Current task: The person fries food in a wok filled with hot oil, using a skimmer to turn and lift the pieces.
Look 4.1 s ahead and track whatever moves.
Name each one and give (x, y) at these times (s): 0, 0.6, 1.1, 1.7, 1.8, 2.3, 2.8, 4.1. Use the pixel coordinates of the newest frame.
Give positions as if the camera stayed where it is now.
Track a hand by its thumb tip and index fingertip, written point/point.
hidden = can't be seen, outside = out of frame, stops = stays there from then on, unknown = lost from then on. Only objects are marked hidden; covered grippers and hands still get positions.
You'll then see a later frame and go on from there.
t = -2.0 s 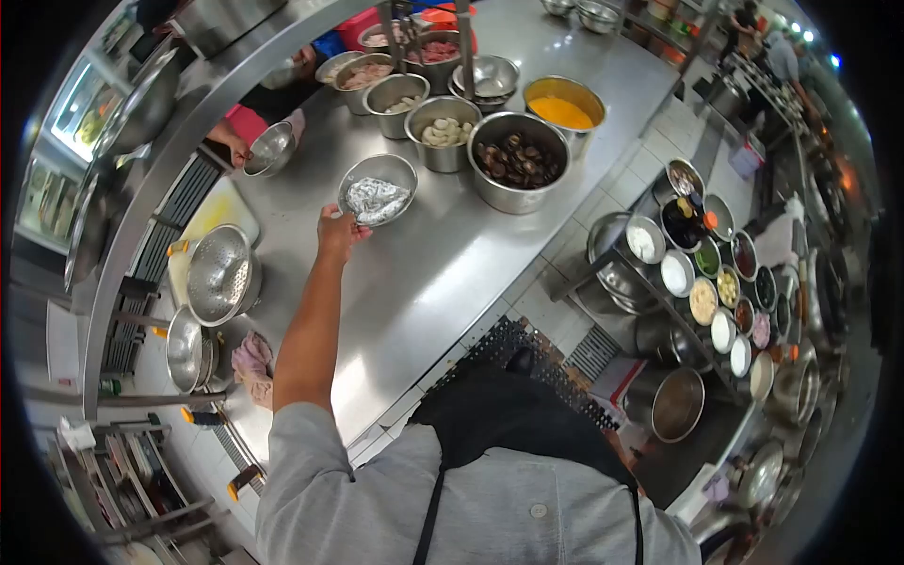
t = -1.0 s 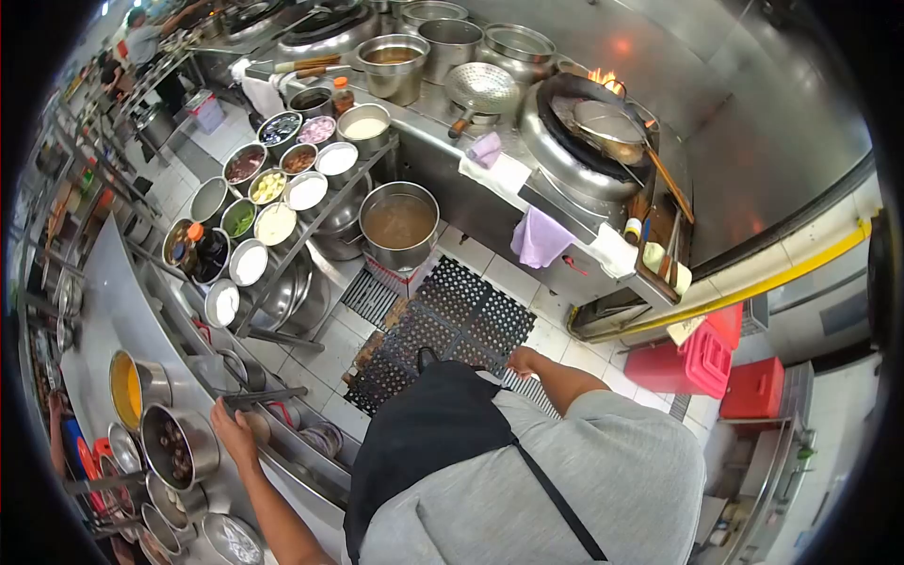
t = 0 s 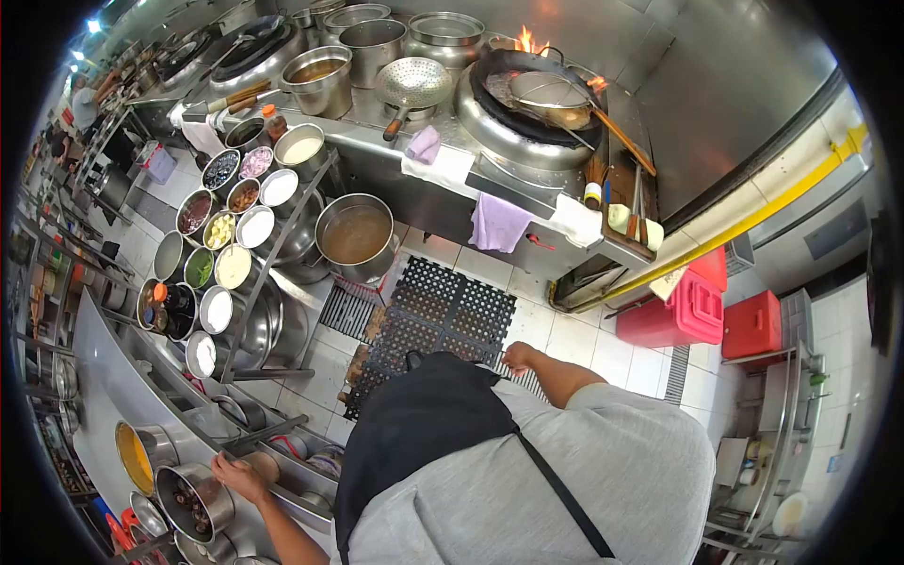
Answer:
mesh skimmer with wooden handle: (568, 99) (568, 99) (568, 99) (571, 97) (567, 97) (561, 98) (570, 61) (540, 61)
left hand: (233, 465)/(219, 453) (235, 465)/(222, 453) (240, 456)/(223, 442) (397, 405)/(391, 395) (389, 415)/(384, 406) (381, 433)/(376, 430) (397, 376)/(391, 367) (337, 422)/(336, 413)
right hand: (501, 361)/(506, 367) (516, 375)/(519, 380) (582, 294)/(586, 307) (653, 172)/(656, 169) (651, 169)/(656, 160) (644, 168)/(642, 156) (636, 151)/(639, 148) (550, 128)/(555, 133)

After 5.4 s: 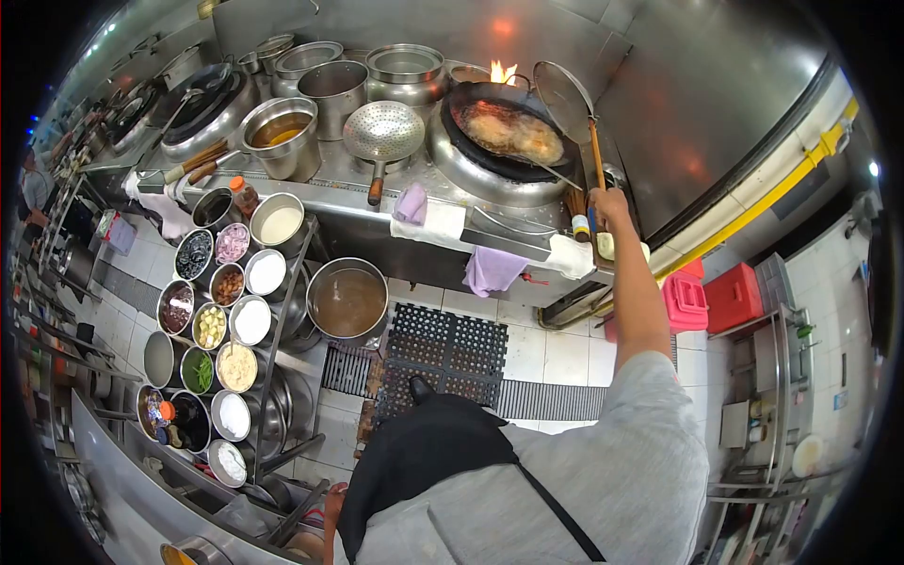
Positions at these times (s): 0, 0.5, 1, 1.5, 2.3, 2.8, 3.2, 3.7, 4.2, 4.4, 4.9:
mesh skimmer with wooden handle: (573, 110) (566, 109) (399, 57) (329, 73) (341, 83) stops
left hand: (348, 492)/(349, 484) (342, 472)/(340, 465) (361, 492)/(359, 487) (360, 490)/(357, 485) (350, 463)/(348, 454) (358, 455)/(357, 444) (405, 495)/(400, 485) (365, 493)/(358, 479) (298, 540)/(278, 533) (306, 544)/(286, 537) outside/(296, 561)
right hand: (594, 193)/(597, 206) (586, 210)/(589, 218) (427, 118)/(423, 124) (325, 105)/(320, 111) (528, 429)/(520, 425) (532, 404)/(530, 414) (542, 386)/(541, 390) (533, 373)/(546, 392) (537, 401)/(543, 408) (522, 398)/(532, 410) (523, 388)/(520, 395)

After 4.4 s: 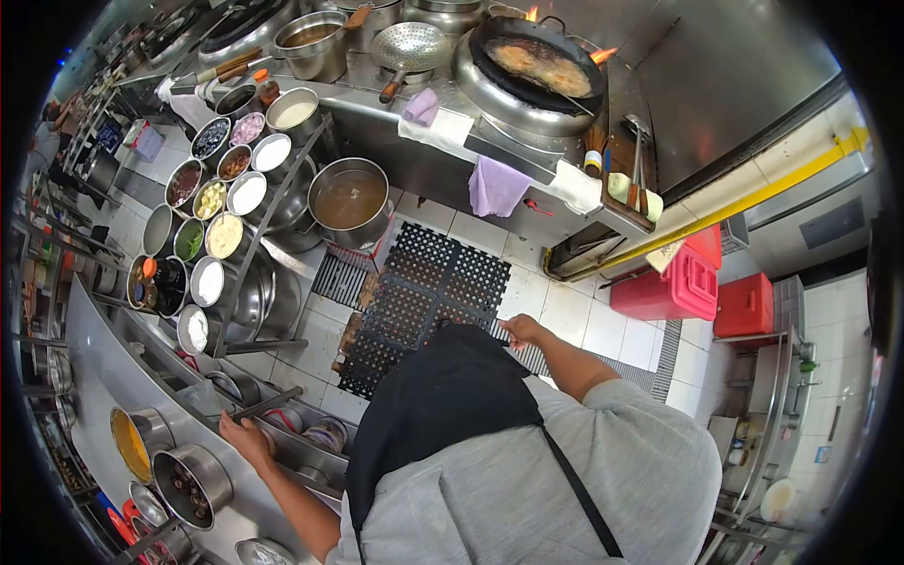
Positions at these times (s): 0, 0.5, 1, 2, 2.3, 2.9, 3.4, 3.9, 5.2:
long metal wok spatula: (643, 167) (643, 167) (643, 167) (643, 167) (643, 167) (643, 167) (643, 167) (643, 167) (662, 156)
left hand: (241, 422)/(224, 411) (245, 449)/(225, 438) stops
right hand: (500, 321)/(508, 337) (504, 312)/(499, 318) (498, 310)/(507, 320) (551, 200)/(546, 212) (530, 198)/(531, 206) (593, 107)/(582, 110) (581, 110)/(576, 109) (573, 113)/(569, 118) (679, 194)/(681, 197)

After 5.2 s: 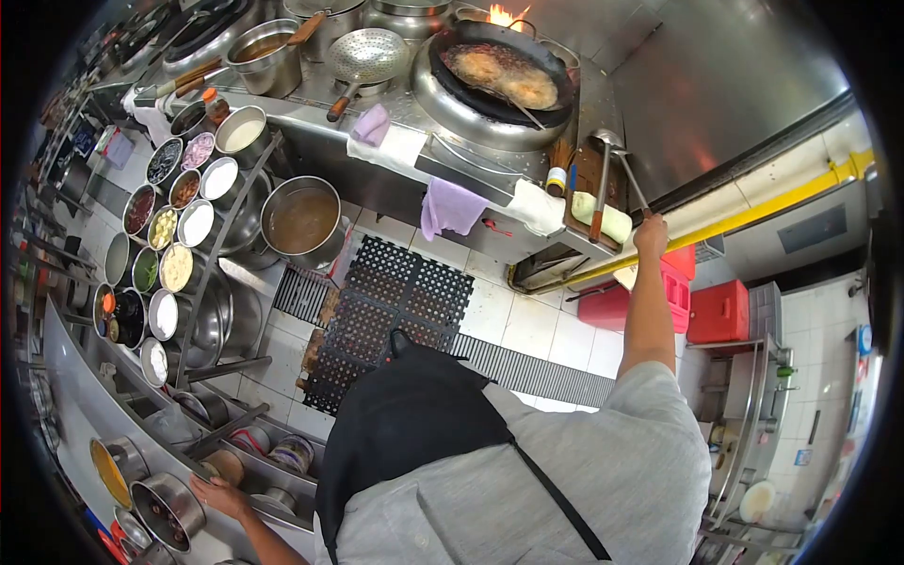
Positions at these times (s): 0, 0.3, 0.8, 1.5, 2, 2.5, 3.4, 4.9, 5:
long metal wok spatula: (631, 178) (648, 188) (602, 112) (490, 76) (494, 83) (491, 66) (485, 68) (482, 79) (481, 77)
right hand: (648, 218)/(651, 221) (666, 235)/(669, 233) (606, 183)/(604, 186) (518, 111)/(521, 119) (521, 106)/(524, 113) (505, 98)/(508, 107) (503, 99)/(508, 107) (511, 110)/(514, 115) (511, 106)/(513, 111)

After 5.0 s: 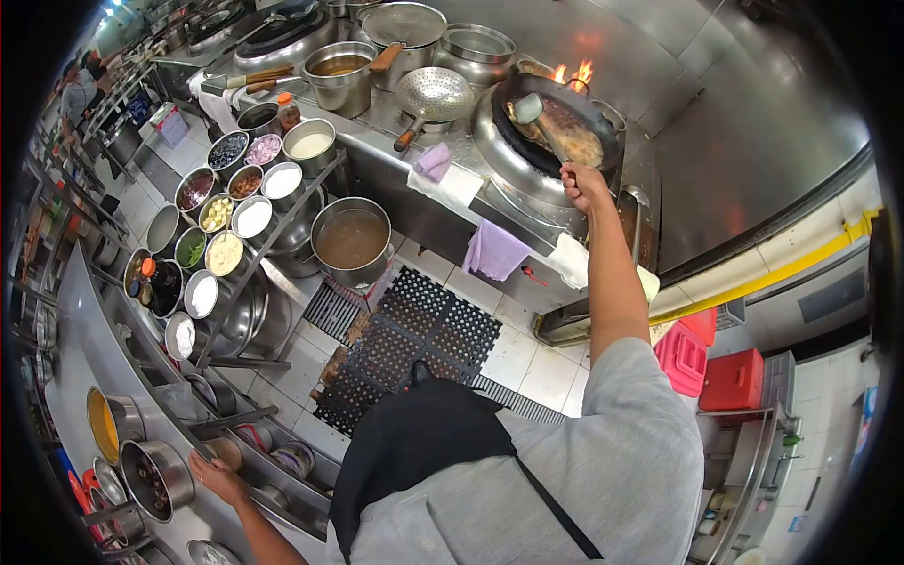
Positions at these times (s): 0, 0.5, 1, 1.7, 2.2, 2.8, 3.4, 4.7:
long metal wok spatula: (547, 136) (561, 98) (622, 174) (628, 172) (607, 182) (597, 150) (628, 164) (647, 251)
right hand: (566, 164)/(567, 169) (581, 135)/(583, 141) (637, 206)/(640, 214) (638, 206)/(639, 212) (634, 224)/(636, 229) (612, 190)/(613, 196) (638, 209)/(636, 214) (546, 283)/(549, 282)

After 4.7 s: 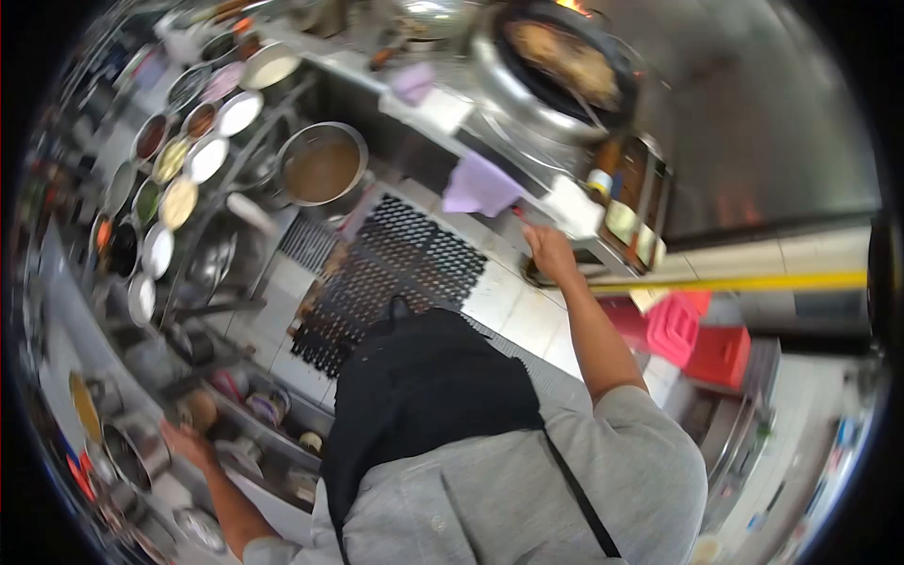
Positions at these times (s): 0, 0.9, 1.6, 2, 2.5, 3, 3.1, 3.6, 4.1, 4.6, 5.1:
left hand: (184, 424)/(165, 415) (177, 429)/(160, 423) (181, 407)/(162, 402) (258, 297)/(270, 257) (345, 253)/(347, 236) (367, 244)/(380, 237) (364, 242)/(375, 225) (291, 137)/(292, 100) (337, 159)/(354, 134) (259, 254)/(257, 241) (252, 312)/(255, 315)
right hand: (536, 233)/(539, 232) (466, 245)/(468, 246) (364, 298)/(367, 293) (247, 331)/(239, 283) (301, 282)/(302, 273) (337, 256)/(336, 235) (331, 249)/(333, 223) (278, 131)/(244, 146) (332, 119)/(310, 129) (424, 244)/(425, 241) (404, 208)/(410, 217)

